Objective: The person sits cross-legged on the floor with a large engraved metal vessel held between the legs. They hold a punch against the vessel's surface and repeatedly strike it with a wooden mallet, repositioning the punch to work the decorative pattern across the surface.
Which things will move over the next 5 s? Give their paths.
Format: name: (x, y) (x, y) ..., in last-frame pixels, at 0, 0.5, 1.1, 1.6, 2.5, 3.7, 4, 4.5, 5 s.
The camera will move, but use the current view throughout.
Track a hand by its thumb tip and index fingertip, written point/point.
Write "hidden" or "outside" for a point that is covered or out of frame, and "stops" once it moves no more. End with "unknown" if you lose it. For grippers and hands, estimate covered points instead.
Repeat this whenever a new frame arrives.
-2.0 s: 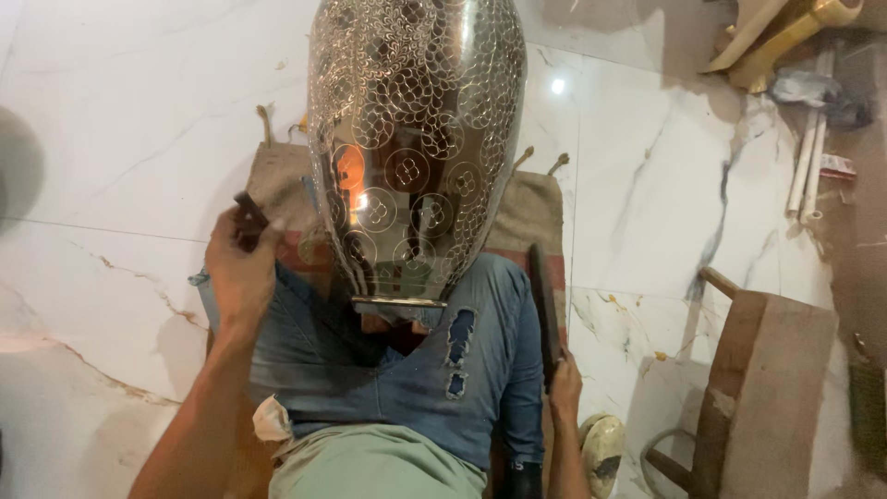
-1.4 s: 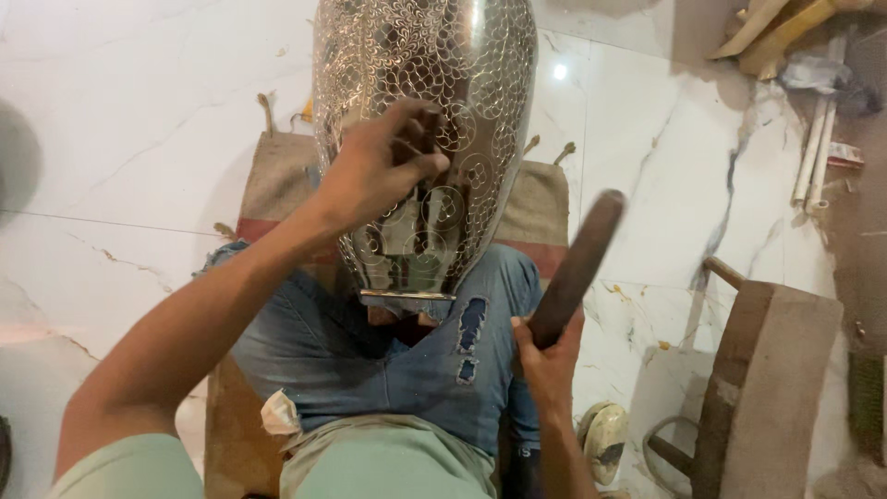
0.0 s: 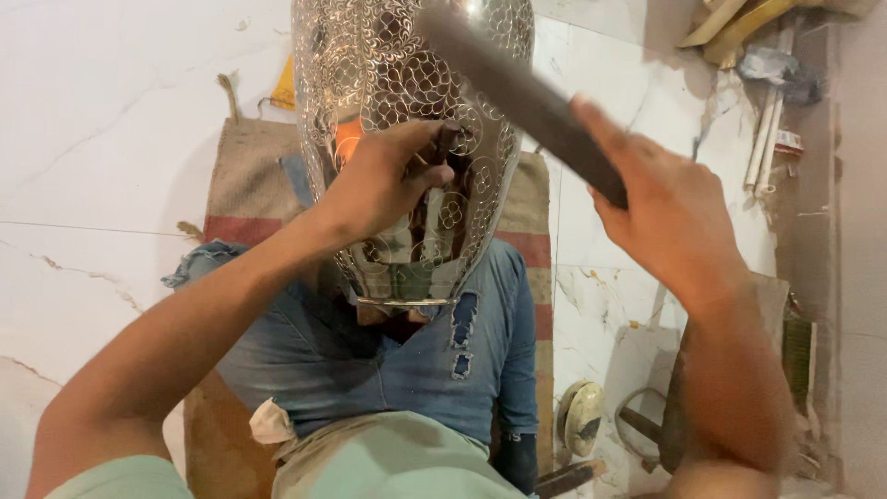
small dark metal punch: (443, 143) (491, 155) (498, 210) (473, 149) (480, 151) (447, 157) (406, 168) (439, 157) (464, 161)
long dark wooden mallet stick: (534, 111) (694, 161) (545, 266) (581, 193) (568, 154) (607, 122) (512, 140) (551, 128) (582, 182)
left hand: (447, 176)/(455, 133) (476, 183)/(501, 144) (470, 219)/(498, 216) (465, 180)/(481, 142) (473, 185)/(497, 136) (446, 190)/(455, 150) (424, 188)/(413, 155) (450, 192)/(446, 137) (461, 192)/(469, 151)
right hand: (596, 192)/(588, 101) (588, 218)/(635, 189) (518, 304)/(557, 289) (585, 239)/(618, 162) (603, 214)/(608, 133) (590, 219)/(626, 124) (568, 171)/(516, 72) (608, 196)/(567, 108) (611, 230)/(656, 145)

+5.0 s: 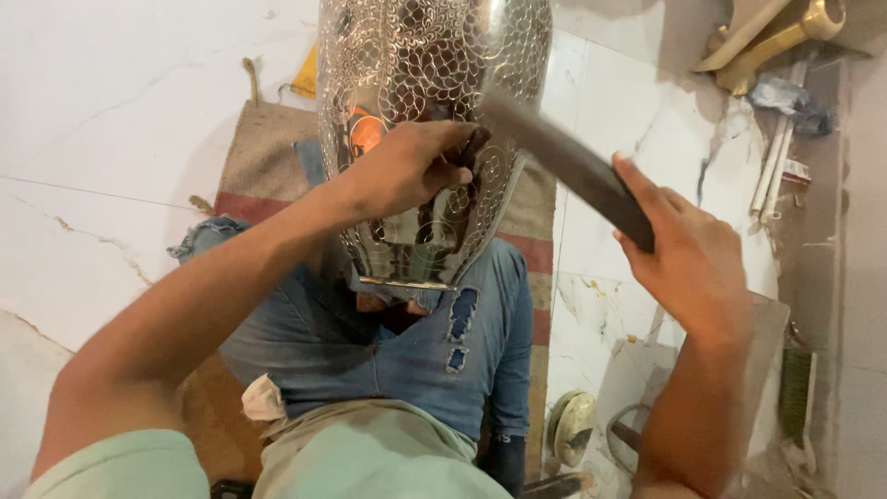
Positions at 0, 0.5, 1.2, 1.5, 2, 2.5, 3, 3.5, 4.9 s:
small dark metal punch: (471, 144) (491, 198) (408, 159) (388, 184) (439, 152) (484, 174) (473, 178) (441, 169) (452, 166)
long dark wooden mallet stick: (582, 173) (555, 244) (539, 136) (472, 154) (633, 120) (620, 177) (577, 179) (557, 124) (565, 132)
left hand: (466, 174)/(477, 135) (471, 218)/(493, 205) (425, 183)/(416, 151) (420, 189)/(404, 176) (450, 178)/(444, 127) (476, 201)/(493, 175) (465, 209)/(485, 176) (447, 195)/(446, 155) (458, 193)/(460, 152)
right hand: (607, 223)/(654, 140) (543, 297)/(591, 265) (591, 154)/(499, 97) (546, 170)/(443, 115) (600, 182)/(668, 64) (584, 260)/(654, 192) (582, 249)/(620, 181) (574, 209)/(565, 110) (597, 211)/(581, 129)

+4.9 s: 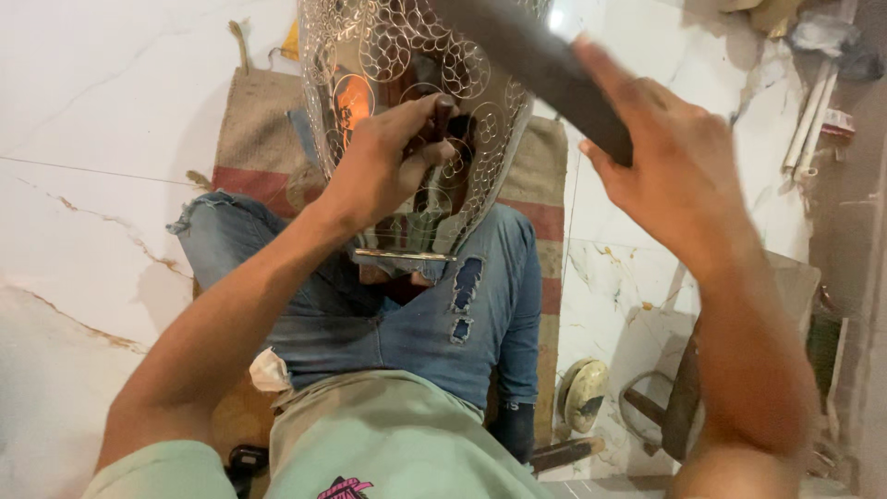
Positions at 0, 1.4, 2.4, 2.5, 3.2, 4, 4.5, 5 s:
small dark metal punch: (439, 121) (397, 151) (398, 165) (361, 171) (98, 237) (192, 170) (196, 141) (381, 120)
long dark wooden mallet stick: (557, 76) (490, 67) (579, 179) (561, 172) (735, 353) (548, 257) (789, 223) (551, 205)
left hand: (446, 150)/(447, 105) (419, 158)/(402, 127) (419, 168)/(400, 145) (377, 163)/(349, 141) (127, 234)/(100, 220) (226, 186)/(212, 154) (236, 154)/(219, 118) (407, 143)/(398, 97)
right hand: (594, 164)/(574, 71) (566, 133)/(486, 41) (566, 192)/(492, 114) (576, 201)/(520, 128) (638, 363)/(723, 384) (470, 292)/(488, 283) (681, 258)/(776, 236) (509, 271)/(563, 229)

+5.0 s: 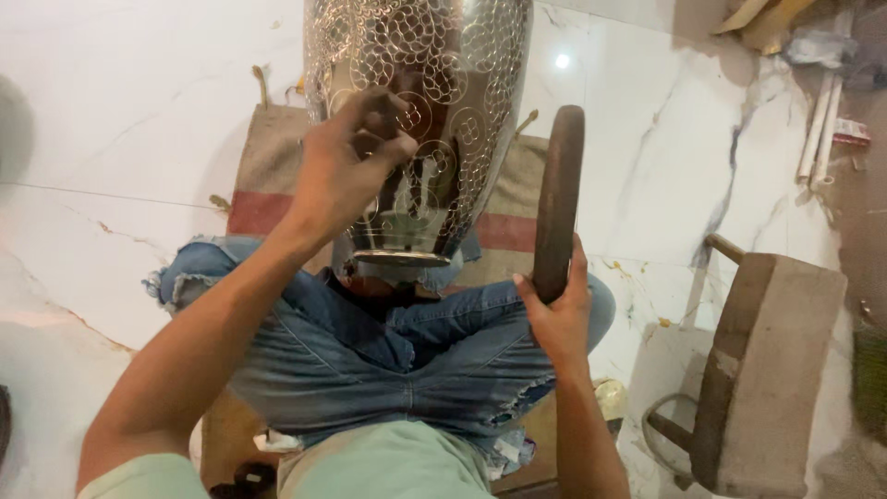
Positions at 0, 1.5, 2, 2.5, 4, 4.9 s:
small dark metal punch: (383, 125) (374, 191) (385, 159) (436, 140) (388, 167) (406, 157)
long dark wooden mallet stick: (557, 208) (514, 140) (505, 95) (535, 137) (467, 110) (518, 113)
left hand: (407, 145)/(399, 103) (403, 180)/(381, 165) (410, 165)/(393, 139) (441, 167)/(439, 131) (417, 172)/(398, 155) (429, 167)/(414, 140)
right hand: (519, 277)/(571, 232) (525, 151)/(416, 97) (577, 119)/(499, 71) (576, 170)/(543, 100) (527, 144)/(471, 58) (542, 170)/(513, 83)

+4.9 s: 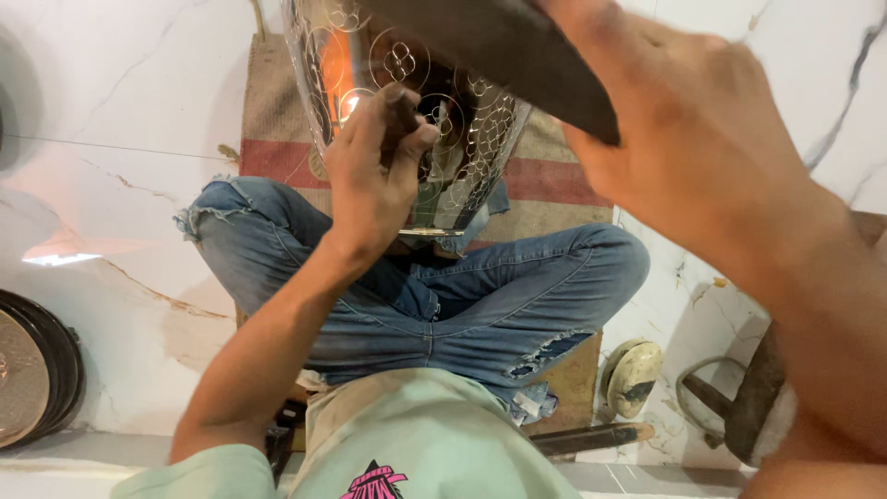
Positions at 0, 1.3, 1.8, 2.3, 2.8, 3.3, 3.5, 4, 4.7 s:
small dark metal punch: (399, 114) (478, 120) (424, 107) (394, 133) (423, 109) (492, 128) (508, 156) (500, 108) (494, 147)
long dark wooden mallet stick: (534, 62) (578, 158) (575, 124) (525, 126) (609, 99) (596, 140) (605, 189) (577, 213) (599, 224)
left hand: (429, 125)/(407, 91) (471, 150)/(499, 93) (440, 134)/(429, 94) (429, 136)/(402, 100) (444, 130)/(431, 92) (481, 161)/(506, 114) (489, 181)/(532, 144) (496, 145)/(508, 104) (474, 179)/(506, 138)
right hand: (566, 143)/(526, 19) (584, 224)/(650, 154) (631, 153)/(587, 52) (590, 158)/(527, 60) (593, 137)/(576, 26) (602, 199)/(663, 148) (564, 255)/(629, 204) (524, 273)/(601, 236) (577, 239)/(654, 185)

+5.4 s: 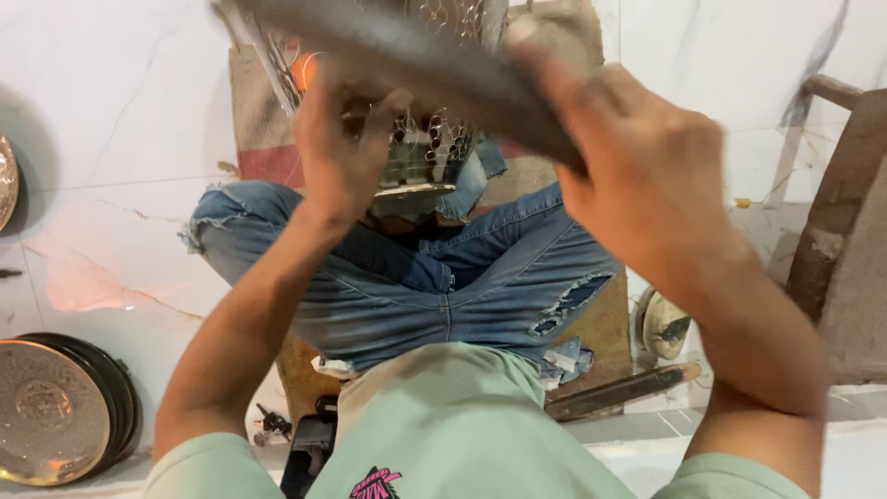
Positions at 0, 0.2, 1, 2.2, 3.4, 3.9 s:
small dark metal punch: (358, 111) (432, 71) (467, 96) (482, 143) (463, 104) (471, 117)
long dark wooden mallet stick: (464, 83) (545, 67) (652, 102) (530, 157) (536, 116) (618, 134)
left hand: (403, 94)/(378, 66) (442, 105)/(443, 39) (456, 128)/(484, 80) (453, 154)/(496, 139) (450, 136)/(477, 87) (457, 144)/(486, 103)
right hand: (557, 132)/(514, 22) (590, 147)/(571, 51) (571, 187)/(606, 119) (507, 212)/(555, 184) (542, 200)/(560, 117) (541, 189)/(591, 133)

